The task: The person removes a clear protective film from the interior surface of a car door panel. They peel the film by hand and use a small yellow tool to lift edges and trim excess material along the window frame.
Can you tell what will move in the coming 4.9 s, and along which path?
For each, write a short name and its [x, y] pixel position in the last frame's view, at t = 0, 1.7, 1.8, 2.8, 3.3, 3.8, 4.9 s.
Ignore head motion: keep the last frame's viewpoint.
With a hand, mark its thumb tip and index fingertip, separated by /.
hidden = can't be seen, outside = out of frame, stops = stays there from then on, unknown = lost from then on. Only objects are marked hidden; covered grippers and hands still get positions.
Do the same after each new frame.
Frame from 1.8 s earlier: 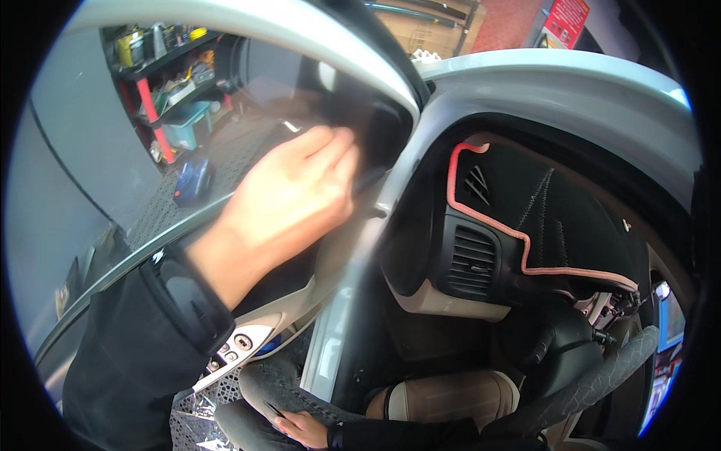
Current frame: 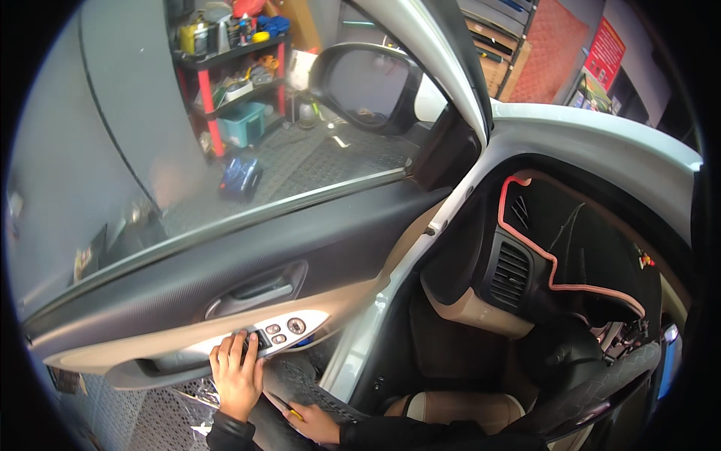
yellow and black utility knife: [293, 412] hidden hidden [363, 354] [379, 334] [367, 331] [365, 333]
left hand: [261, 362]/[253, 337] [240, 375]/[238, 349] [241, 375]/[238, 350] [301, 341]/[326, 314] [393, 185]/[411, 171] [380, 210]/[382, 200] [389, 200]/[398, 189]
right hand: [284, 412]/[290, 411] [268, 419]/[265, 414] [269, 418]/[267, 413] [364, 361]/[342, 351] [384, 338]/[359, 344] [370, 332]/[351, 340] [367, 334]/[348, 344]

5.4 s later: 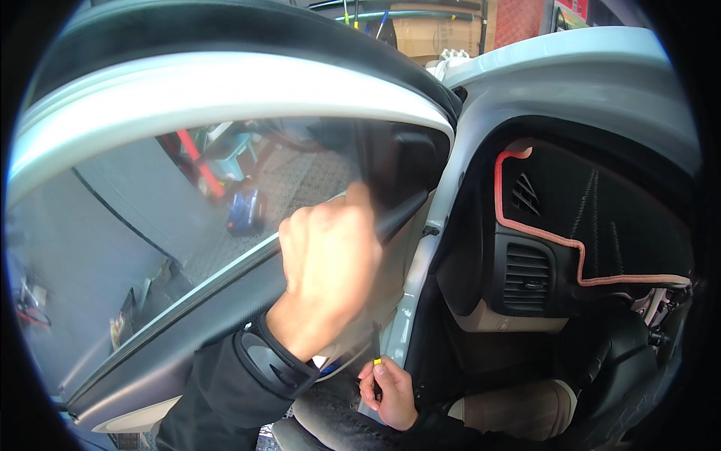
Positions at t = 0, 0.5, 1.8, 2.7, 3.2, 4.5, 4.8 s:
yellow and black utility knife: [377, 361] [375, 364] [366, 371] [323, 415] [342, 400] [303, 436] [303, 436]
thin strip of clear film: [336, 197] [336, 207] [132, 342] hidden hidden hidden hidden
left hand: [357, 211]/[356, 206] [317, 222]/[315, 217] [96, 371]/[94, 360] outside [235, 445]/[220, 433] [315, 389]/[279, 367] [310, 377]/[275, 358]
right hand: [378, 364]/[362, 377] [377, 366]/[360, 379] [370, 374]/[355, 387] [325, 418]/[315, 428] [343, 403]/[330, 414] [302, 434]/[305, 445] [294, 433]/[301, 442]

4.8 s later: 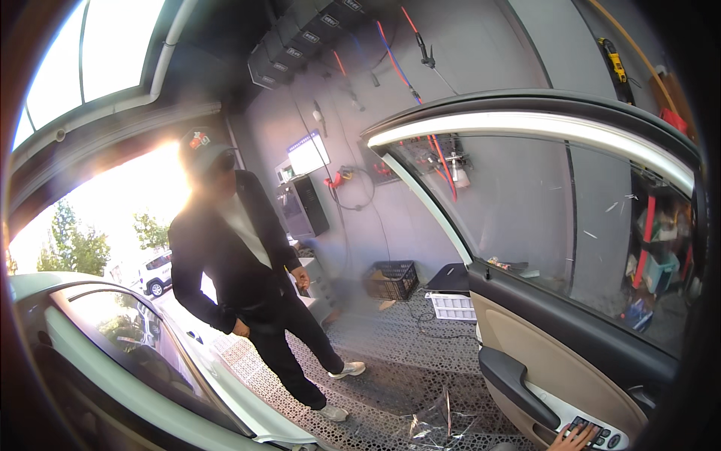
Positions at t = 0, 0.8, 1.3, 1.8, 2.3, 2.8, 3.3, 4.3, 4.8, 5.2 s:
yellow and black utility knife: outside outside outside outside [581, 429] [566, 357] [561, 370] [578, 416] [581, 417] [616, 382]
car door: [569, 333] [569, 333] [569, 333] [569, 333] [590, 341] [587, 331] [576, 350] [560, 381] stops
left hand: outside/[597, 422] outside/[593, 427] outside/[595, 426] [568, 443]/[583, 420] [556, 423]/[553, 416] [549, 431]/[552, 422] outside/[542, 437] outside stops
right hand: outside outside outside outside [578, 431]/[566, 438] [565, 362]/[571, 353] [561, 376]/[568, 367] [573, 429]/[589, 407] [570, 434]/[587, 422] [607, 412]/[628, 398]

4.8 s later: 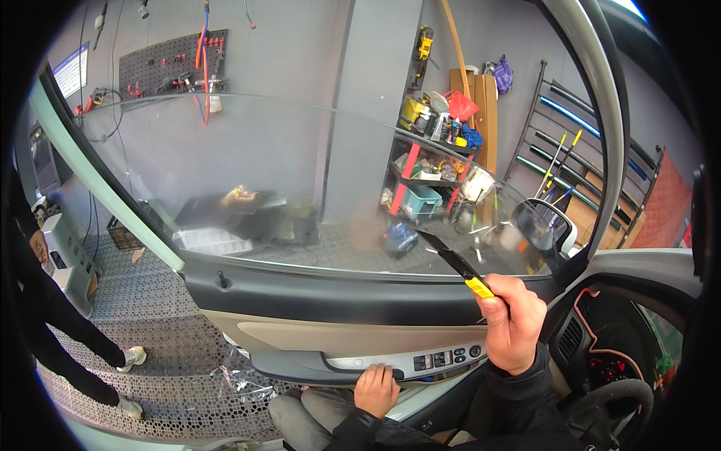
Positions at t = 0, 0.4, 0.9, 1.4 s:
yellow and black utility knife: [473, 282] [505, 238] [478, 200] [476, 208]
right hand: [475, 298]/[481, 284] [514, 260]/[523, 248] [495, 216]/[513, 197] [488, 216]/[509, 199]

